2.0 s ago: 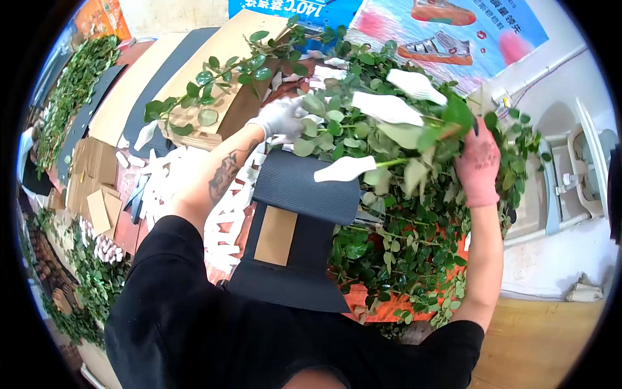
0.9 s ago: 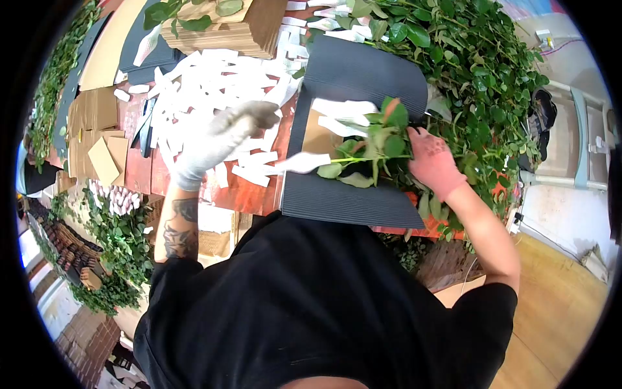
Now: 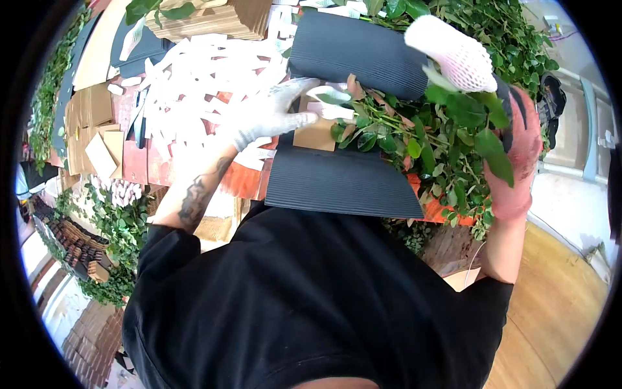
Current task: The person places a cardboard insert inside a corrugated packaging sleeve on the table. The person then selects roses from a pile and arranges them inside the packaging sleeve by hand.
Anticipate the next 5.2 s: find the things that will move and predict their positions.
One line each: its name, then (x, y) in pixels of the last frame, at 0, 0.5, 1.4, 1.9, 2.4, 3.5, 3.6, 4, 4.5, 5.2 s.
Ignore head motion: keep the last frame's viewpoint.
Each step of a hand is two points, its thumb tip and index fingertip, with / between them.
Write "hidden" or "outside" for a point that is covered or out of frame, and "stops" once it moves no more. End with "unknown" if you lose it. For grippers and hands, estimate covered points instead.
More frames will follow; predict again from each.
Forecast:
bunch of leafy pink roses: (379, 122) (379, 122) (379, 122) (379, 122) (379, 122) (379, 122) (354, 107) (354, 104) (354, 108) (372, 111)
leafy rose with netted bud: (471, 92) (569, 81) hidden hidden hidden hidden hidden hidden hidden hidden
small bunch of leafy pink roses: hidden hidden (397, 108) (464, 98) (345, 117) (340, 127) (336, 128) (338, 131) (336, 135) (353, 134)
white foam net sleeve: hidden hidden (350, 127) (419, 92) (298, 135) (312, 135) (310, 136) (305, 138) stops
left hand: (316, 107)/(315, 79) (333, 116)/(338, 90) (370, 95)/(384, 92) (351, 118)/(356, 98) (283, 140)/(280, 126) (312, 114)/(317, 96) (317, 118)/(324, 101) (309, 105)/(320, 94) (313, 118)/(323, 94) (315, 123)/(328, 111)
right hand: (490, 126)/(495, 90) (583, 117)/(594, 110) (413, 135)/(408, 100) (468, 120)/(480, 89) (363, 121)/(360, 103) (348, 113)/(334, 99) (342, 127)/(326, 115) (343, 127)/(344, 115) (339, 138)/(333, 128) (427, 109)/(417, 89)

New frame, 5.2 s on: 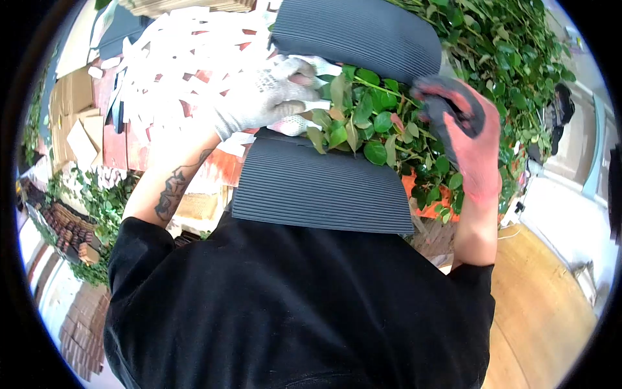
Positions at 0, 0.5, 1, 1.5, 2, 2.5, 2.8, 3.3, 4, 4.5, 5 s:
bunch of leafy pink roses: (369, 100) (357, 90) stops
small bunch of leafy pink roses: (345, 124) (328, 126) (322, 123) (335, 134) (345, 125) (327, 129) stops
left hand: (302, 110)/(317, 97) (276, 125)/(274, 103) (282, 131)/(278, 113) (298, 152)/(301, 141) (304, 170)/(311, 158) (296, 175)/(298, 168) (279, 124)/(286, 103) (278, 119)/(286, 104) (260, 125)/(260, 121) (269, 127)/(271, 119) (284, 137)/(294, 127)
right hand: (438, 108)/(428, 82) (324, 139)/(322, 122) (324, 128)/(319, 119) (348, 179)/(346, 154) (344, 174)/(335, 155) (321, 134)/(319, 122) (323, 140)/(324, 122) (319, 136)/(321, 113) (328, 136)/(321, 109) (328, 133)/(319, 109) (328, 134)/(319, 115)

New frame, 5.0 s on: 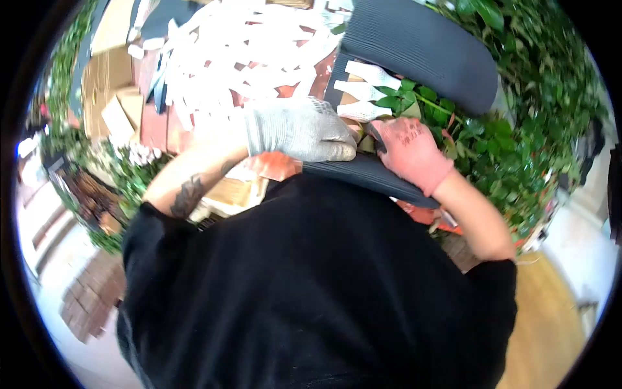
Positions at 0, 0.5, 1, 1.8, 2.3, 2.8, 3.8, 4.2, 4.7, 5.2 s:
white foam net sleeve: (372, 75) (372, 75) (372, 75) (372, 75) (372, 75) (372, 75) (372, 75) (372, 75) (358, 82) hidden
left hand: (345, 145)/(355, 136) (345, 156)/(344, 148) (339, 115)/(345, 98) (315, 134)/(323, 128) (358, 153)/(349, 137) (351, 148)/(345, 132) (285, 75)/(295, 64) (347, 131)/(361, 110) (346, 95)/(355, 83) (271, 53)/(278, 44)
right hand: (381, 144)/(375, 125) (385, 128)/(384, 118) (385, 131)/(381, 114) (384, 129)/(375, 112) (385, 134)/(380, 109) (386, 119)/(385, 96) (390, 118)/(381, 97) (393, 108)/(394, 83) (392, 108)/(388, 82) (395, 102)/(387, 82)

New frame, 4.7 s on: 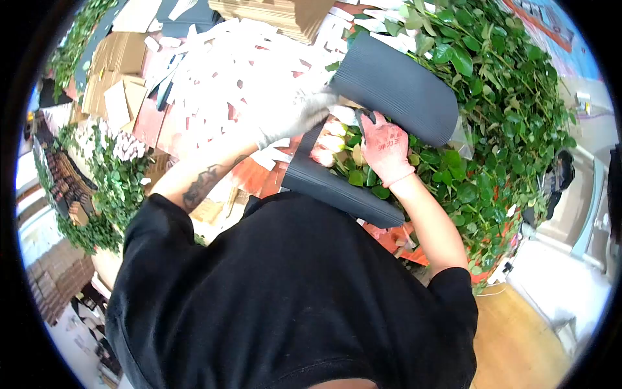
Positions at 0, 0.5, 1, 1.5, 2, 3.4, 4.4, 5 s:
leafy pink rose: hidden hidden hidden outside hidden (373, 121) (371, 122) (370, 117)
left hand: (329, 122)/(338, 113) (275, 77)/(281, 70) (343, 145)/(351, 125) (340, 150)/(348, 125) (335, 153)/(348, 124) (337, 138)/(344, 119) (265, 73)/(265, 64) (329, 122)/(347, 124)
right hand: (366, 140)/(365, 117) (369, 134)/(364, 116) (423, 87)/(423, 59) (492, 10)/(483, 6) unknown

